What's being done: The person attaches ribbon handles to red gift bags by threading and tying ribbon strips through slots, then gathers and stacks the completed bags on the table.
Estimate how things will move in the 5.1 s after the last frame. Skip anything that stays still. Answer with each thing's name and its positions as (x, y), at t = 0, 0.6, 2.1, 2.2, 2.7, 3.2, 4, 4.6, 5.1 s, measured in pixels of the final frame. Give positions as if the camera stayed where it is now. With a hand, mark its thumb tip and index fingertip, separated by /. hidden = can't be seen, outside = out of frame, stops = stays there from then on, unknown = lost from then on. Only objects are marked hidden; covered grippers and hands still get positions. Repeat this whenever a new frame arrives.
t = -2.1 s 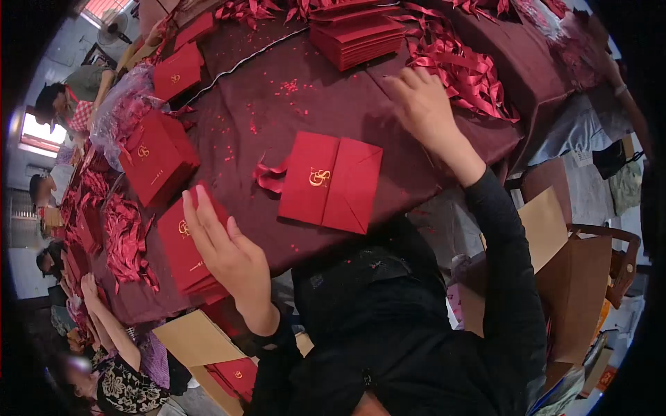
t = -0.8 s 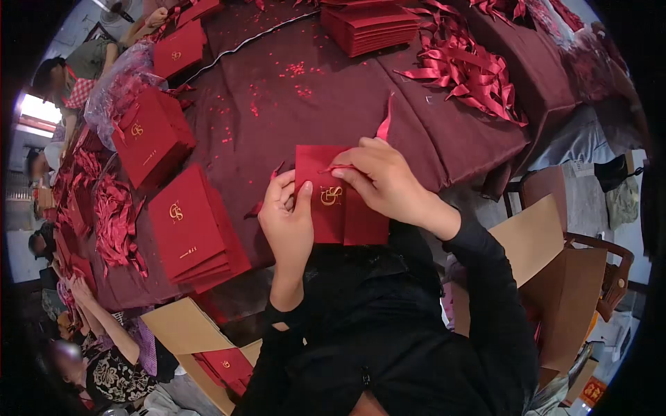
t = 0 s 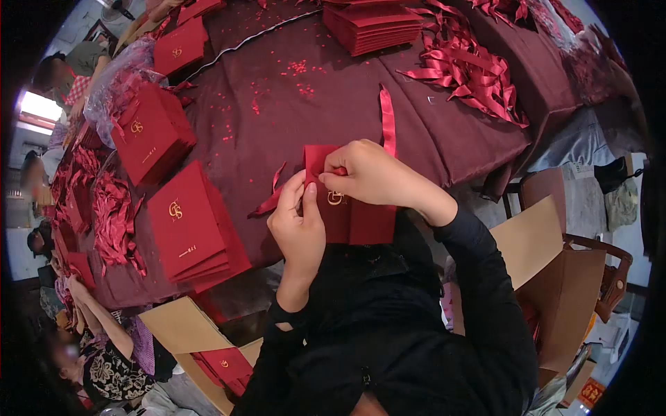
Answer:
red paper gift bag: (349, 203) (354, 202) (361, 198) (360, 197) (355, 181) (357, 172) (358, 168) (373, 168) (381, 170)
red satin ribbon: (388, 130) (388, 124) (333, 165) (333, 166) (390, 205) (360, 161) (345, 173) (368, 174) (360, 179)
left hand: (311, 184)/(306, 173) (315, 185)/(307, 168) (317, 206)/(295, 182) (338, 221)/(315, 199) (322, 201)/(300, 184) (319, 208)/(309, 198) (324, 208)/(315, 198) (340, 213)/(340, 198) (282, 231)/(280, 227)
right hand: (326, 178)/(335, 180) (324, 173)/(336, 170) (339, 176)/(348, 166) (341, 176)/(348, 166) (415, 230)/(409, 232) (339, 201)/(336, 193) (335, 204)/(338, 197) (356, 206)/(360, 193) (381, 229)/(375, 179)

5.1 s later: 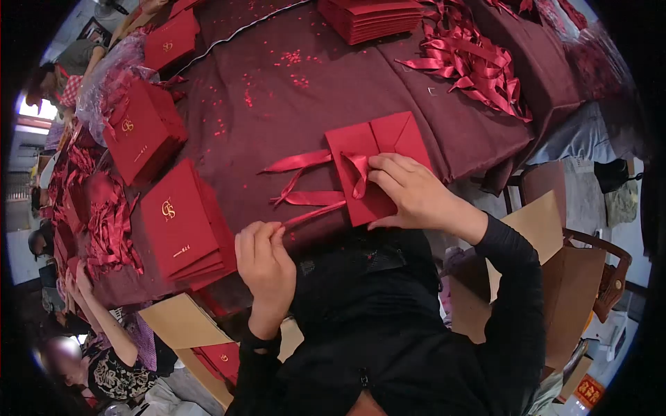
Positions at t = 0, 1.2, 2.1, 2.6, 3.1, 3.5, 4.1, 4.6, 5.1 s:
red paper gift bag: (379, 164) (259, 73) (261, 74) (272, 83) (263, 71) (266, 72) (257, 66) (258, 60) (258, 60)
red paper gift bag: (178, 219) (179, 218) (220, 209) (288, 173) (288, 174) (289, 174) (295, 176) (314, 181) (322, 182)
red satin ribbon: (356, 175) (242, 45) (242, 48) (239, 60) (252, 43) (242, 46) (246, 42) (247, 35) (247, 35)
left hand: (276, 230)/(273, 226) (223, 245)/(191, 231) (243, 252)/(238, 229) (327, 214)/(321, 189) (324, 215)/(322, 189) (326, 215)/(322, 190) (334, 216)/(329, 191) (355, 225)/(350, 198) (333, 169)/(288, 135)
right hand: (378, 226)/(372, 174) (277, 44)/(288, 37) (263, 40)/(255, 31) (244, 50)/(234, 41) (237, 17)/(232, 11) (259, 43)/(250, 38) (251, 108)/(246, 69) (387, 71)/(387, 67) outside

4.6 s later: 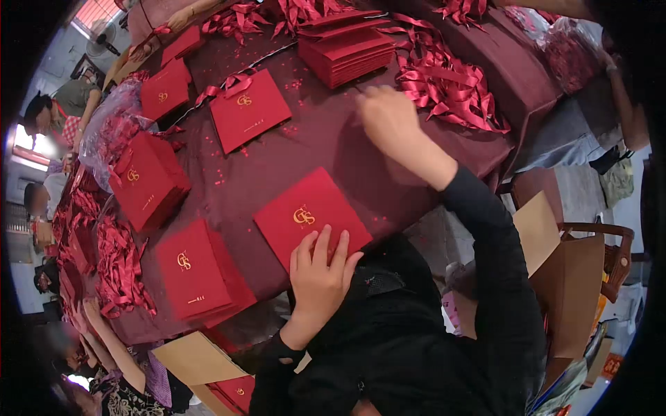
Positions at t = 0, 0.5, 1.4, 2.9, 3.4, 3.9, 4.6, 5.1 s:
red paper gift bag: (311, 222) (319, 222) (343, 226) (353, 221) (351, 221) (339, 211) (326, 200) (328, 199)
red satin ribbon: hidden (430, 62) (329, 210) (327, 196) (303, 202) (330, 203) (318, 185) (324, 186)
left hand: (352, 256)/(344, 234) (327, 209)/(284, 183) (306, 217)/(300, 204) (294, 204)/(294, 199) (252, 211)/(249, 205) (318, 234)/(288, 216) (302, 236)/(298, 230) (298, 235)/(298, 232)
right hand: (366, 111)/(366, 107) (493, 16)/outside (331, 214)/(332, 209) (324, 202)/(330, 194) (326, 207)/(333, 201) (360, 233)/(353, 224) (334, 216)/(335, 211) (321, 243)/(322, 236)

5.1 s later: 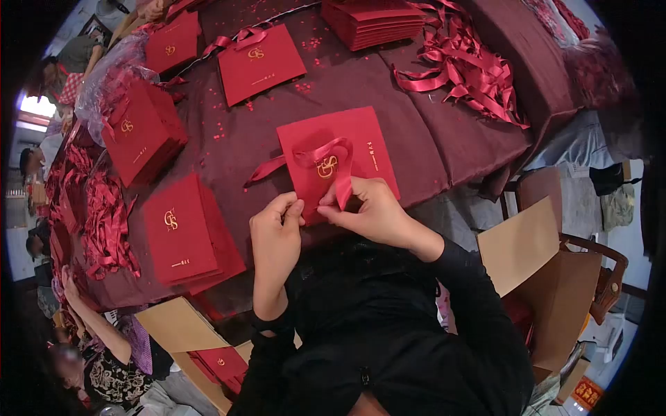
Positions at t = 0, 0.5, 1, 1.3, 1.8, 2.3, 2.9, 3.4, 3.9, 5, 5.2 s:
red paper gift bag: (337, 164) (337, 161) (346, 147) (346, 154) (347, 154) (349, 159) (350, 164) (375, 186) (349, 177) (353, 191) (356, 189)
red satin ribbon: (335, 149) (332, 150) (340, 146) (337, 147) (332, 159) (331, 181) (330, 191) (288, 221) (277, 137) (266, 163) (272, 167)
red satin ribbon: (418, 83) (418, 83) (418, 83) (418, 83) (418, 83) (418, 83) (418, 83) (418, 83) (404, 78) (403, 105) (403, 106)
left hand: (299, 200)/(300, 198) (301, 201)/(301, 196) (323, 214)/(323, 196) (330, 208)/(330, 199) (298, 227)/(295, 223) (285, 244)/(284, 239) (277, 252)/(276, 245) (220, 257)/(217, 246) (309, 160)/(290, 135) (316, 163)/(309, 152) (316, 164)/(308, 151)
right hand: (324, 212)/(326, 204) (316, 205)/(329, 203) (341, 196)/(350, 181) (341, 208)/(350, 181) (340, 201)/(357, 162) (357, 161)/(366, 148) (375, 228)/(351, 166) (402, 182)/(409, 173) (399, 68)/(409, 61) (335, 161)/(336, 155) (334, 163)/(334, 159)

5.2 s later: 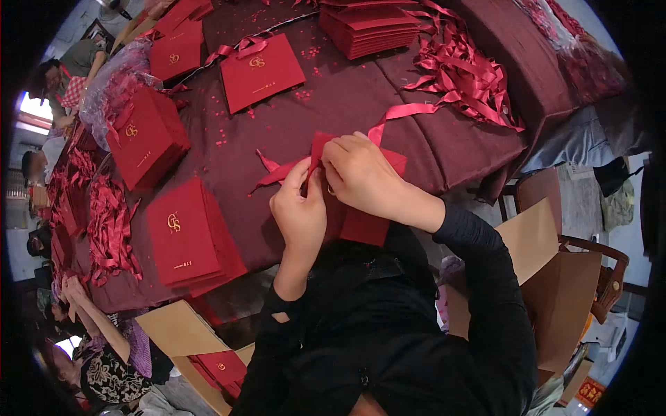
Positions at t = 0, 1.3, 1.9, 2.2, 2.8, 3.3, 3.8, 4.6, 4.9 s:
red paper gift bag: (354, 192) (366, 185) (364, 187) (365, 188) (362, 186) (363, 185) (365, 182) (365, 173) (364, 173)
red satin ribbon: (273, 172) (274, 155) (296, 204) (296, 204) (285, 180) (285, 169) (291, 177) (289, 184) (289, 184)
red satin ribbon: (398, 112) (385, 105) (331, 166) (327, 168) (347, 159) (365, 160) (370, 140) (351, 151) (340, 152)
left hand: (315, 169)/(307, 157) (317, 171)/(316, 165) (251, 162)/(247, 162) (244, 160)/(240, 159) (324, 216)/(308, 196) (320, 212)/(308, 191) (323, 208)/(314, 205) (324, 209)/(316, 198) (323, 211)/(316, 198)
right hand: (332, 168)/(332, 163) (336, 167)/(335, 159) (335, 169)/(341, 161) (335, 169)/(342, 161) (363, 170)/(363, 147) (444, 185)/(442, 172) (371, 178)/(361, 185) (340, 203)/(341, 193) (335, 202)/(351, 196)

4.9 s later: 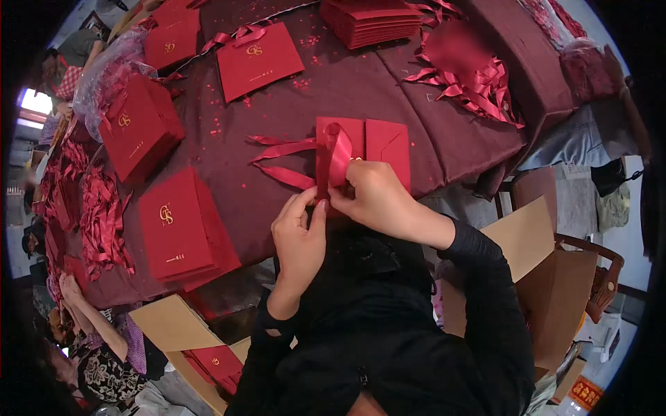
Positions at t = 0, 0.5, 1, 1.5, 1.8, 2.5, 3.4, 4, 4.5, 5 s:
red paper gift bag: (363, 164) (373, 166) (375, 165) (377, 166) (358, 154) (257, 56) stops
red paper gift bag: (175, 225) (175, 225) (175, 225) (175, 225) (175, 225) (175, 225) (175, 225) (181, 223) (292, 208) (314, 186)
red satin ribbon: (285, 175) (296, 189) (302, 190) (304, 193) (286, 165) (243, 31) (244, 28) (244, 30) (241, 26) (240, 25)
red satin ribbon: (339, 142) (353, 149) (344, 166) (343, 171) (313, 157) hidden hidden hidden hidden hidden
left hand: (321, 203)/(314, 190) (336, 209)/(339, 196) (277, 217)/(276, 213) (249, 236)/(247, 232) (243, 233)/(223, 217) (261, 237)/(257, 223) (231, 249)/(220, 237) (222, 253)/(196, 236) (340, 242)/(337, 223) (321, 178)/(280, 144)
right hand: (333, 194)/(349, 188) (350, 201)/(351, 184) (348, 216)/(362, 175) (356, 232)/(360, 178) (370, 186)/(362, 152) (270, 26)/(285, 24) (272, 23)/(284, 27) (271, 27)/(286, 24) (269, 54)/(278, 44) (414, 64)/(409, 55)

